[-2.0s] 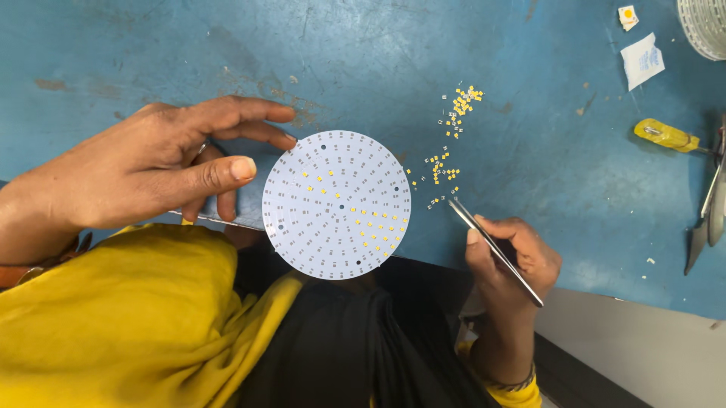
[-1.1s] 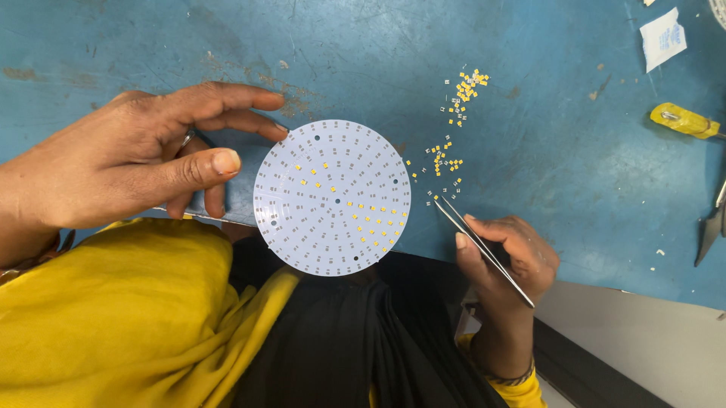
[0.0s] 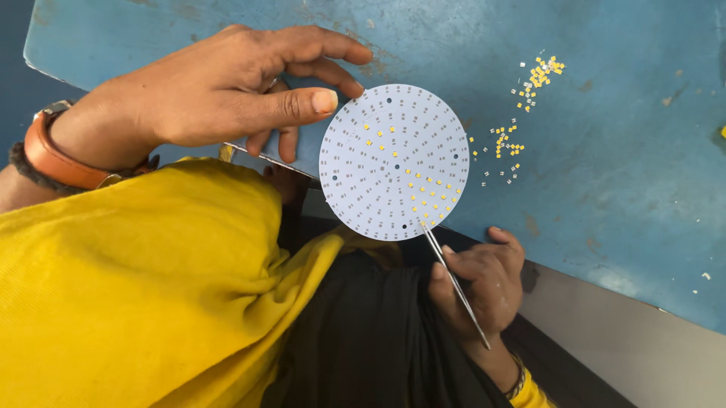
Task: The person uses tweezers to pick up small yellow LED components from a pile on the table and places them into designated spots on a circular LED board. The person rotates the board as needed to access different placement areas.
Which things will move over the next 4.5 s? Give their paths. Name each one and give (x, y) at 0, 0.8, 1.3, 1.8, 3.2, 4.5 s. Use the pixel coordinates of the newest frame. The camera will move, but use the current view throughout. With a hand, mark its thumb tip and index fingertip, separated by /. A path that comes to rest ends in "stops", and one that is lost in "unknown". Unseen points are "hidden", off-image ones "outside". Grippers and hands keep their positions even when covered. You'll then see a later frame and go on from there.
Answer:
metal tweezers: (457, 288) (516, 212) (520, 215) (516, 212) (456, 284) (558, 227)
left hand: (330, 103)/(361, 52) (323, 103)/(359, 57) (323, 108)/(357, 61) (322, 112)/(356, 62) (320, 98)/(350, 46) (319, 117)/(354, 65)
right hand: (436, 260)/(450, 264) (494, 192)/(508, 180) (493, 189)/(508, 180) (492, 187)/(506, 176) (434, 258)/(448, 258) (536, 205)/(549, 194)

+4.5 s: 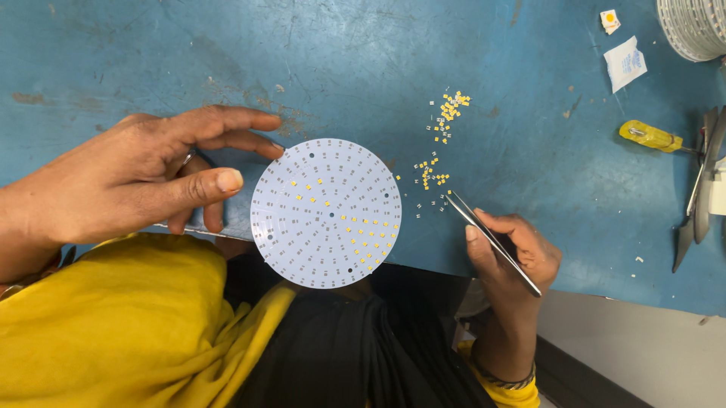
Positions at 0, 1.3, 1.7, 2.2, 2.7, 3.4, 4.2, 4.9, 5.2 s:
round white LED board: (327, 213) (327, 213) (327, 213) (327, 213) (327, 213) (327, 213) (327, 213) (327, 213) (306, 152)
metal tweezers: (495, 244) (393, 316) (455, 275) (467, 238) (464, 241) (398, 317) (514, 253) (481, 242) (604, 26)
pile of small yellow LEDs: (442, 138) (442, 138) (442, 138) (442, 138) (442, 138) (442, 138) (442, 138) (480, 146) (443, 163)
left hand: (234, 181)/(268, 119) (234, 166)/(263, 102) (229, 176)/(266, 115) (235, 176)/(268, 116) (234, 173)/(267, 114) (226, 154)/(255, 92) (182, 121)/(233, 69) outside outside/(189, 14)
right hand: (472, 225)/(482, 212) (372, 290)/(385, 288) (438, 252)/(448, 242) (445, 217)/(456, 209) (438, 220)/(451, 207) (376, 291)/(388, 290) (533, 271)/(510, 277) (469, 247)/(460, 237) (581, 23)/(562, 31)

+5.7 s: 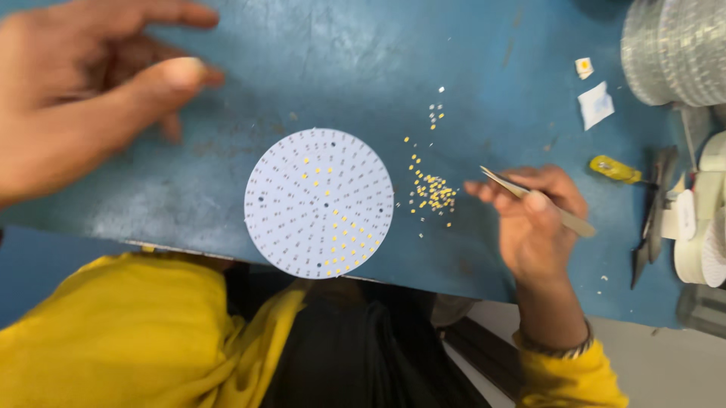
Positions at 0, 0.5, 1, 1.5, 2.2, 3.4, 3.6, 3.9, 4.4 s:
round white LED board: (320, 203) (312, 202) (312, 205) (312, 199) (319, 238) stops
metal tweezers: (537, 201) (466, 289) (454, 269) (460, 270) (413, 280) (458, 252) (454, 257) (451, 263) (454, 272)
left hand: (187, 81)/(198, 26) (291, 192)/(294, 99) (280, 210)/(290, 114) (287, 199)/(296, 102) (255, 208)/(275, 108) (251, 205)/(268, 113) (251, 204)/(268, 116) (249, 204)/(270, 122) (252, 208)/(270, 132)
right hand: (523, 205)/(503, 195) (438, 267)/(444, 256) (427, 250)/(436, 234) (430, 251)/(434, 238) (382, 272)/(385, 259) (432, 237)/(440, 221) (426, 244)/(434, 227) (422, 251)/(430, 233) (417, 260)/(424, 243)

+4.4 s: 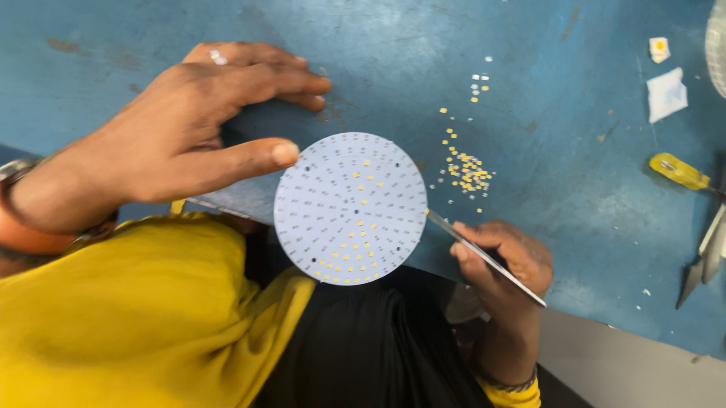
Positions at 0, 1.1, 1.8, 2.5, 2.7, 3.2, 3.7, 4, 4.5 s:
metal tweezers: (488, 258) (518, 267) (517, 239) (459, 265) (458, 266) (530, 249) (524, 259) (469, 259) (602, 220)
left hand: (292, 165)/(317, 85) (305, 172)/(329, 96) (311, 165)/(331, 98) (307, 168)/(326, 102) (305, 165)/(324, 99) (296, 156)/(314, 95) (299, 157)/(316, 97) (299, 166)/(315, 101) (328, 154)/(345, 91)
right hand: (449, 242)/(458, 225) (478, 250)/(483, 232) (492, 215)/(501, 205) (423, 256)/(432, 239) (429, 256)/(438, 239) (503, 235)/(516, 225) (487, 242)/(497, 231) (446, 254)/(455, 241) (613, 224)/(594, 226)

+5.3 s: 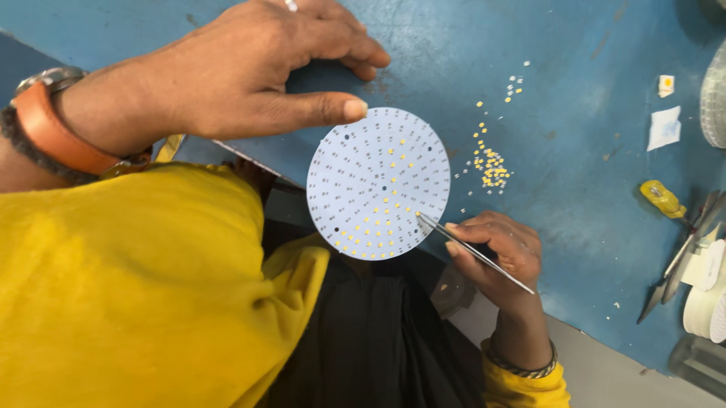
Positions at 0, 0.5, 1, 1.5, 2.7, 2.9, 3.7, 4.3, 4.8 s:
metal tweezers: (476, 254) (531, 228) (527, 230) (524, 229) (536, 217) (530, 214) (526, 212) (500, 244) (554, 206)
right hand: (450, 240)/(461, 230) (516, 205)/(523, 196) (503, 210)/(512, 200) (499, 214)/(509, 203) (511, 196)/(520, 187) (507, 196)/(516, 186) (505, 196)/(514, 183) (469, 234)/(478, 224) (524, 185)/(530, 174)

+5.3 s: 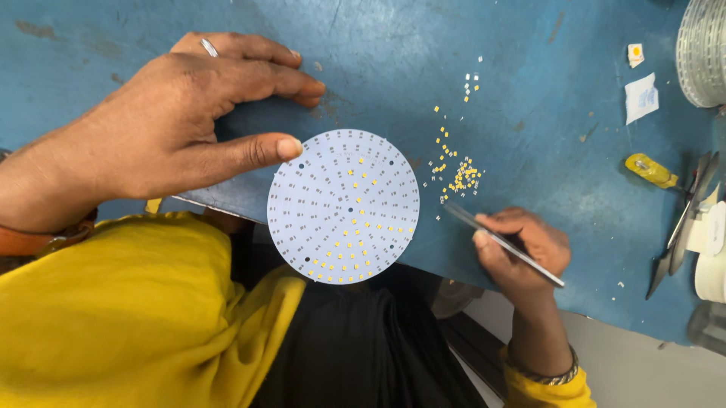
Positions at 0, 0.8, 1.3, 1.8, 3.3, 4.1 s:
metal tweezers: (505, 244) (491, 238) (482, 265) (469, 270) (553, 232) (495, 269)
right hand: (475, 228)/(484, 219) (462, 227)/(472, 212) (450, 255)/(458, 245) (437, 264)/(441, 251) (571, 233)/(552, 238) (461, 253)/(471, 243)

